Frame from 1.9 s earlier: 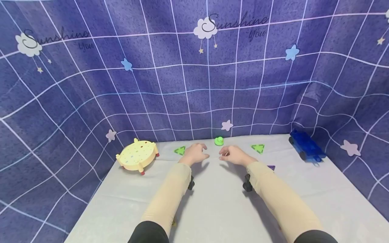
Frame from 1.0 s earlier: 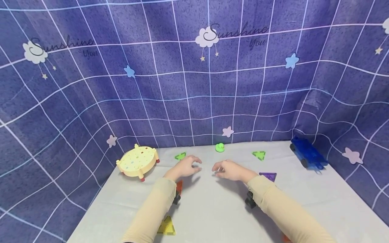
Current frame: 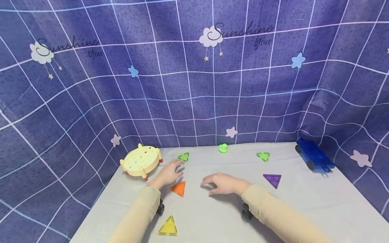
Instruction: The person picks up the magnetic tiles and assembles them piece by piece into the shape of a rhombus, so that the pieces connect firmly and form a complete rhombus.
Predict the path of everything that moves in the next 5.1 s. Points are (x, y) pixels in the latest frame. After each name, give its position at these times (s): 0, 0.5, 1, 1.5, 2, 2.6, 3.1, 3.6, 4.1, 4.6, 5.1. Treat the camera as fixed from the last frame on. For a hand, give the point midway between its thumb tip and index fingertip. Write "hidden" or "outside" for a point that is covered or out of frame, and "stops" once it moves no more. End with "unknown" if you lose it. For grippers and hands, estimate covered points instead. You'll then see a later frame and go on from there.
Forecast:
orange triangular magnetic tile: (179, 188) (179, 188) (179, 188) (180, 188) (180, 187) (180, 187) (179, 189) (179, 188) (183, 185) (188, 183) (195, 179)
yellow triangular magnetic tile: (169, 227) (169, 227) (169, 227) (169, 227) (170, 227) (185, 214) (198, 204) (207, 196) (215, 188) (217, 184) (218, 180)
left hand: (179, 168) (178, 171) (178, 177) (178, 189) (177, 189) (177, 190) (176, 192) (176, 191) (180, 188) (185, 186) (192, 181)
right hand: (201, 190) (185, 203) (175, 218) (169, 230) (168, 229) (184, 216) (196, 206) (205, 196) (213, 191) (215, 186) (214, 184)

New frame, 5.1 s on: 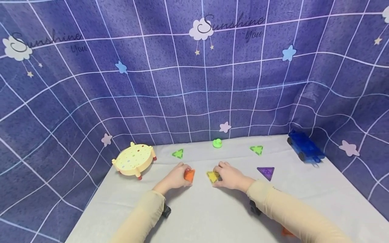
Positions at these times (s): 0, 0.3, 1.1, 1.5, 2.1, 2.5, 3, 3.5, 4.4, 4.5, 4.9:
orange triangular magnetic tile: (190, 175) (191, 174) (197, 172) (200, 170) (205, 172) (206, 171) (207, 172) (207, 172) (207, 172) (207, 171) (209, 168)
left hand: (187, 177) (189, 176) (193, 172) (197, 169) (200, 171) (202, 171) (200, 173) (180, 161) (177, 155) stops
right hand: (209, 179) (210, 179) (210, 177) (211, 175) (215, 173) (214, 174) stops

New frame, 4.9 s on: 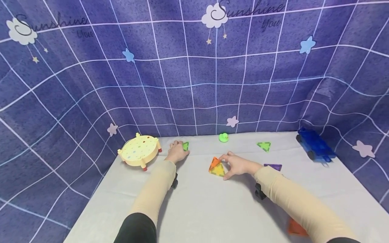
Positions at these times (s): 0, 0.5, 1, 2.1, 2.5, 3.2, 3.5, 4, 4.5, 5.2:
green triangular magnetic tile: (185, 146) (186, 150) (190, 160) (199, 168) (204, 168) (213, 169) (214, 170) (214, 169) stops
left hand: (182, 147) (182, 152) (187, 162) (196, 162) (201, 160) (208, 162) (208, 162) (210, 161) (210, 161) (213, 164)

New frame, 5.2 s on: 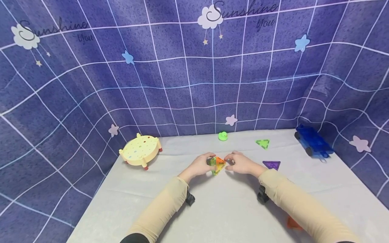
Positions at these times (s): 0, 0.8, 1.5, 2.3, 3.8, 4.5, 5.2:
orange triangular magnetic tile: (219, 161) (203, 162) (194, 161) stops
yellow triangular magnetic tile: (219, 167) (203, 168) (195, 168) stops
green triangular magnetic tile: (213, 164) (197, 164) (190, 164) stops
purple triangular magnetic tile: (273, 165) (273, 165) (271, 165) (247, 167) (237, 168) stops
orange triangular magnetic tile: (292, 223) (292, 223) (292, 223) (292, 223) (292, 223) (297, 220) (292, 214)
left hand: (212, 162) (197, 165) (189, 166) (183, 179) (223, 167) stops
right hand: (221, 164) (241, 165) (264, 169) (241, 170) (260, 179) (282, 206) (287, 213)

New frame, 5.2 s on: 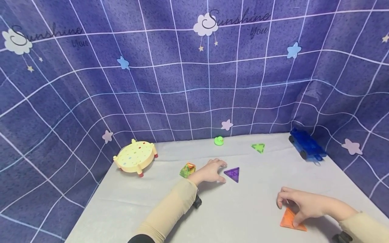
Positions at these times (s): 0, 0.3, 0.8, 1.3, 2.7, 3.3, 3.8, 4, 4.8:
orange triangular magnetic tile: (291, 220) (289, 219) (281, 205) (264, 183) (242, 169) (239, 167) (238, 167) (239, 168) (235, 168)
right hand: (284, 219) (284, 221) (277, 209) (260, 186) (237, 167) (234, 167) (235, 169) (236, 170) (238, 170)

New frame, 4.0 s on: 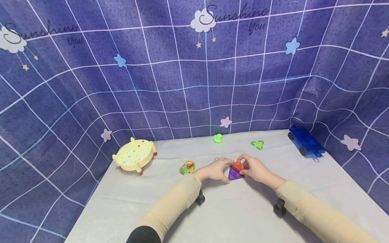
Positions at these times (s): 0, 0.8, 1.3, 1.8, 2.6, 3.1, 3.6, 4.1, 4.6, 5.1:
green triangular magnetic tile: (258, 144) (258, 144) (258, 144) (256, 144) (255, 147) (255, 159) (253, 166) (247, 170) (245, 170) (243, 169)
right hand: (235, 167) (237, 167) (240, 164) (250, 147) (252, 148) (251, 160) (247, 169) (242, 172) (237, 170) (235, 168)

